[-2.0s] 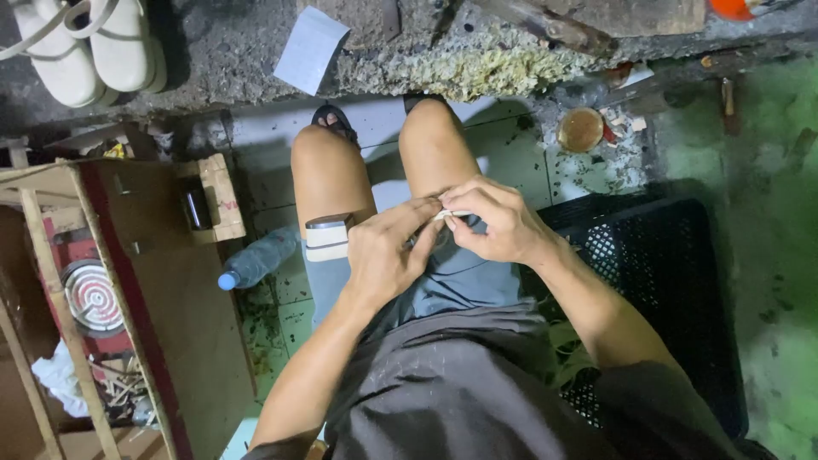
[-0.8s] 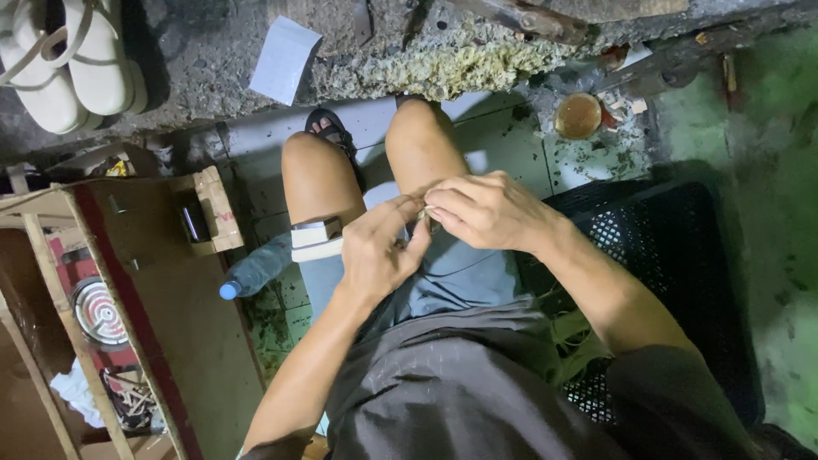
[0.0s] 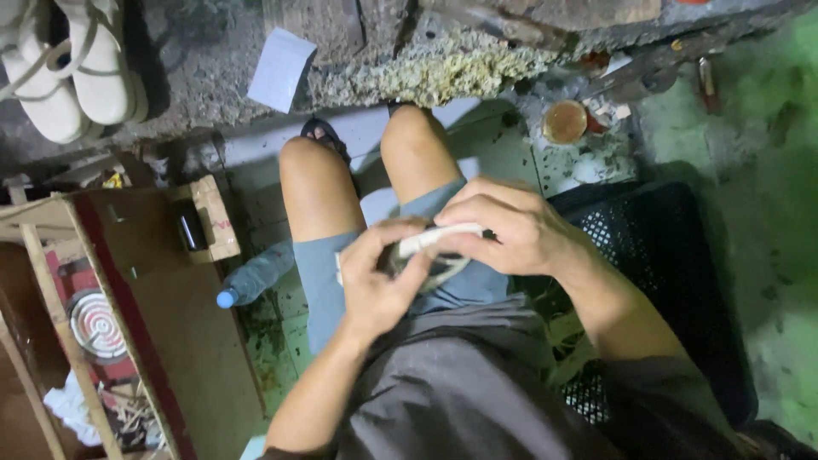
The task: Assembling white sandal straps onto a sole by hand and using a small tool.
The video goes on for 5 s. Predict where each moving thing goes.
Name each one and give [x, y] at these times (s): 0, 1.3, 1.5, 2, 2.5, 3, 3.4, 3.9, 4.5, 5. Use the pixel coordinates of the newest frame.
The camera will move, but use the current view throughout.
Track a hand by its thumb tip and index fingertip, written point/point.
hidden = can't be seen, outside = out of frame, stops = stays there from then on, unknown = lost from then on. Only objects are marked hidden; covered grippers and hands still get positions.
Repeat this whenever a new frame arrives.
white strappy sandal with block heel: [415, 252] [384, 316] [373, 314] [341, 317] [328, 306] [336, 295] [335, 296] [335, 300] [330, 301] [339, 297]
left hand: [430, 245]/[422, 232] [374, 307]/[357, 297] [363, 304]/[341, 281] [352, 319]/[323, 294] [320, 315]/[294, 286] [321, 283]/[287, 270] [308, 295]/[283, 282] [302, 300]/[299, 278] [301, 296]/[302, 275] [307, 298]/[305, 279]
right hand: [439, 235]/[433, 223] [357, 317]/[354, 305] [352, 302]/[353, 290] [317, 311]/[316, 304] [301, 315]/[301, 286] [312, 277]/[311, 272] [326, 293]/[318, 272] [322, 287]/[312, 269] [314, 292]/[304, 276] [321, 289]/[315, 283]

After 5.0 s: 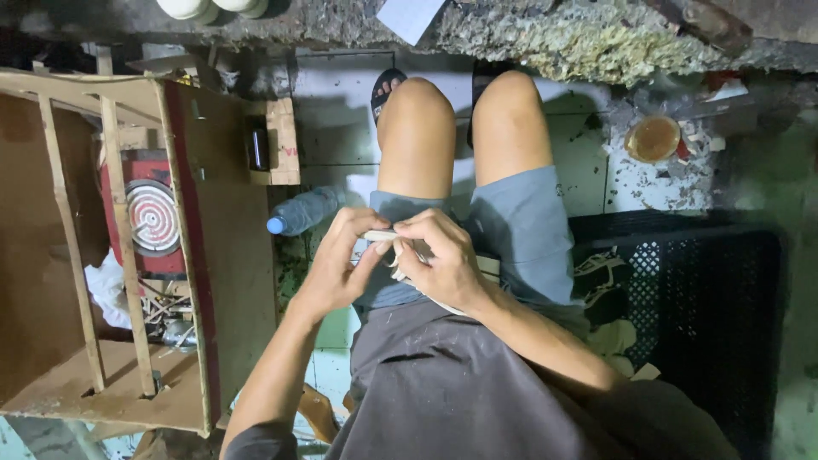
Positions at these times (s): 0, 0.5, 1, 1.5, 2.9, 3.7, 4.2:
white strappy sandal with block heel: [415, 252] [428, 221] [441, 207] [445, 203] [448, 194] [458, 201] [452, 209]
left hand: [382, 244]/[385, 225] [374, 230]/[356, 217] [396, 217]/[397, 198] [388, 211]/[395, 195] [451, 206]/[419, 177] [459, 213]/[444, 188] [469, 239]/[469, 232]
right hand: [400, 239]/[396, 231] [402, 224]/[386, 204] [413, 204]/[400, 201] [412, 202]/[408, 194] [460, 206]/[458, 181] [487, 222]/[498, 216] [478, 215]/[475, 199]

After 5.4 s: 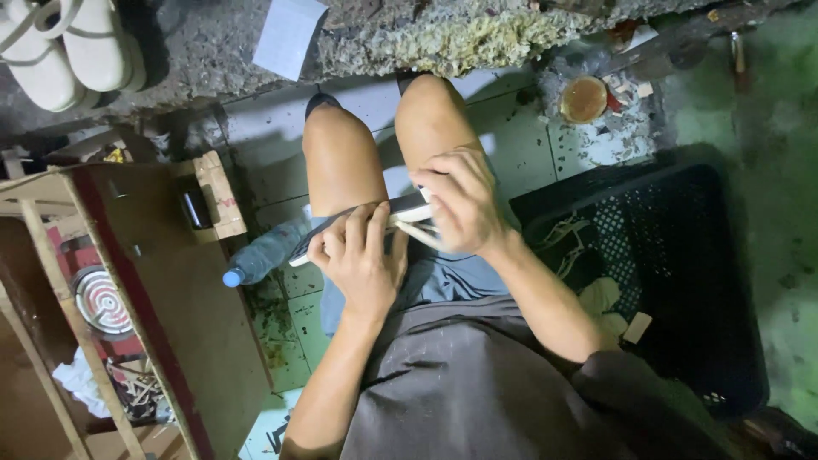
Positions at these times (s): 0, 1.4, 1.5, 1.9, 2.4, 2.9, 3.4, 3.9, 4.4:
white strappy sandal with block heel: [394, 217] [381, 287] [391, 269] [408, 253] [414, 253] [416, 252] [422, 251] [421, 245] [401, 174]
small knife-like tool with yellowish grip: hidden outside [443, 14] [499, 78] [469, 288] [464, 293] [474, 214] [431, 114] [531, 224]
left hand: [392, 220]/[383, 207] [327, 238]/[350, 158] [344, 195]/[357, 153] [381, 167]/[384, 166] [386, 163]/[394, 172] [393, 164]/[401, 169] [396, 165]/[408, 164] [383, 151]/[401, 163] [326, 97]/[407, 147]
right hand: [435, 199]/[412, 177] [307, 154]/[321, 222] [375, 49]/[367, 42] [451, 62]/outside [425, 264]/[422, 258] [426, 261]/[425, 257] [427, 192]/[433, 195] [408, 119]/[418, 128] [441, 167]/[448, 176]

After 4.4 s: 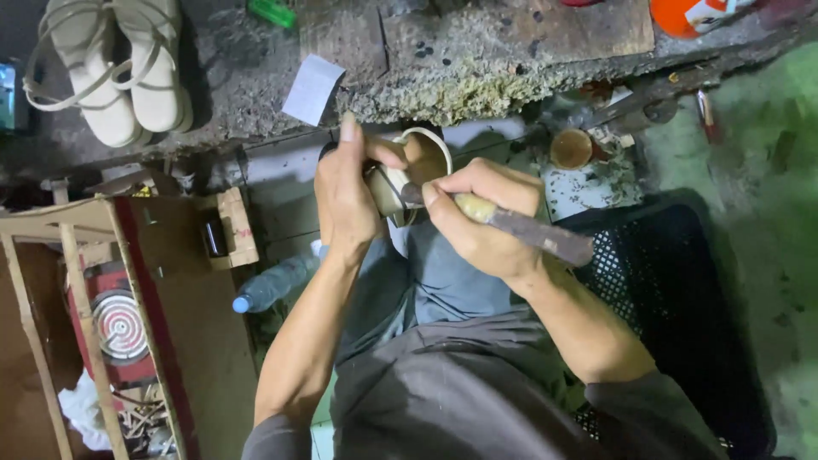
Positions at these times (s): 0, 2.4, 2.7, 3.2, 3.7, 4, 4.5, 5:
white strappy sandal with block heel: [399, 189] [393, 241] [375, 238] [376, 238] [370, 234] [376, 231] [373, 241] [385, 227]
small knife-like tool with yellowish grip: [496, 218] hidden [421, 52] stops
left hand: [342, 127]/[405, 169] [377, 238]/[395, 217] [361, 222]/[361, 219] [360, 257]/[341, 219] [351, 253]/[339, 222] [330, 214]/[336, 231] [276, 213]/[334, 226] [370, 235]/[364, 212]

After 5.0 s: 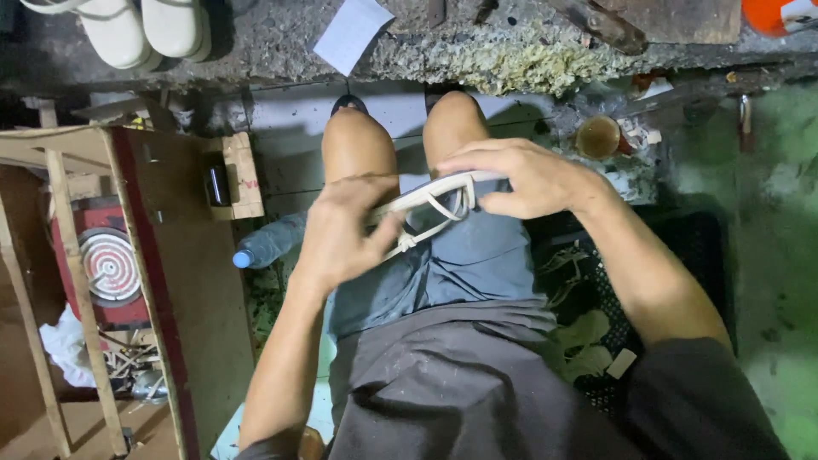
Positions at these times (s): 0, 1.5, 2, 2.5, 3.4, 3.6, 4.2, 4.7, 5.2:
white strappy sandal with block heel: [422, 204] [474, 270] [416, 231] [415, 226] [392, 179] [395, 180] [407, 198] [402, 189] [422, 201]
left hand: [406, 211]/[401, 184] [454, 256]/[442, 183] [361, 220]/[347, 196] [372, 228]/[371, 210] [403, 220]/[417, 185] [402, 222]/[416, 188] [325, 184]/[353, 175] [363, 173]/[355, 179] [337, 206]/[336, 172]
right hand: [468, 202]/[438, 176] [460, 237]/[459, 212] [500, 237]/[471, 172] [442, 233]/[446, 216] [414, 258]/[425, 217] [411, 270]/[424, 222] [430, 212]/[428, 188] [431, 208]/[434, 205] [509, 157]/[478, 172]

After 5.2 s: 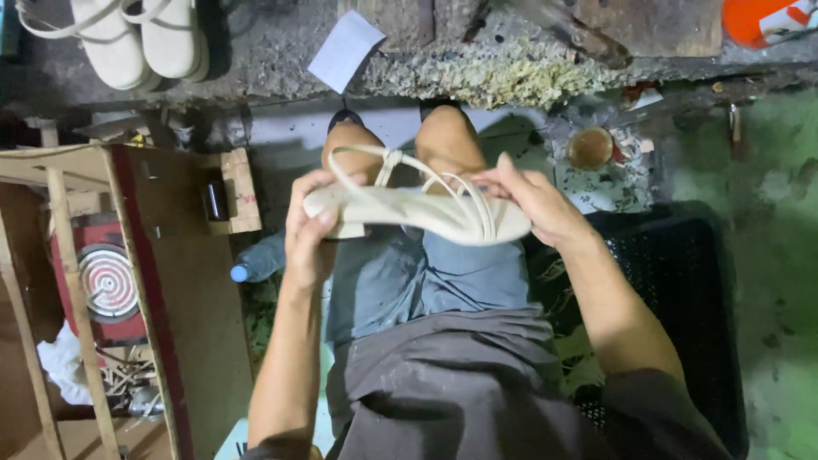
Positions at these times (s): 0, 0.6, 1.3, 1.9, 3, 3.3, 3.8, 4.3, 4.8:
white strappy sandal with block heel: [415, 208] [409, 229] [408, 226] [408, 227] [413, 216] [419, 213] [424, 205] [478, 277] [436, 287]
left hand: [331, 214]/[331, 180] [398, 237]/[380, 204] [388, 238]/[369, 207] [403, 226]/[400, 209] [393, 247]/[404, 199] [426, 218]/[431, 186] [417, 213]/[427, 188] [459, 301]/[458, 250] [416, 258]/[418, 224]
right hand: [500, 164]/[471, 179] [410, 236]/[408, 217] [430, 212]/[424, 205] [418, 215]/[422, 213] [476, 204]/[441, 185] [445, 206]/[438, 188] [465, 191]/[453, 174] [463, 222]/[464, 206] [437, 219]/[428, 205]

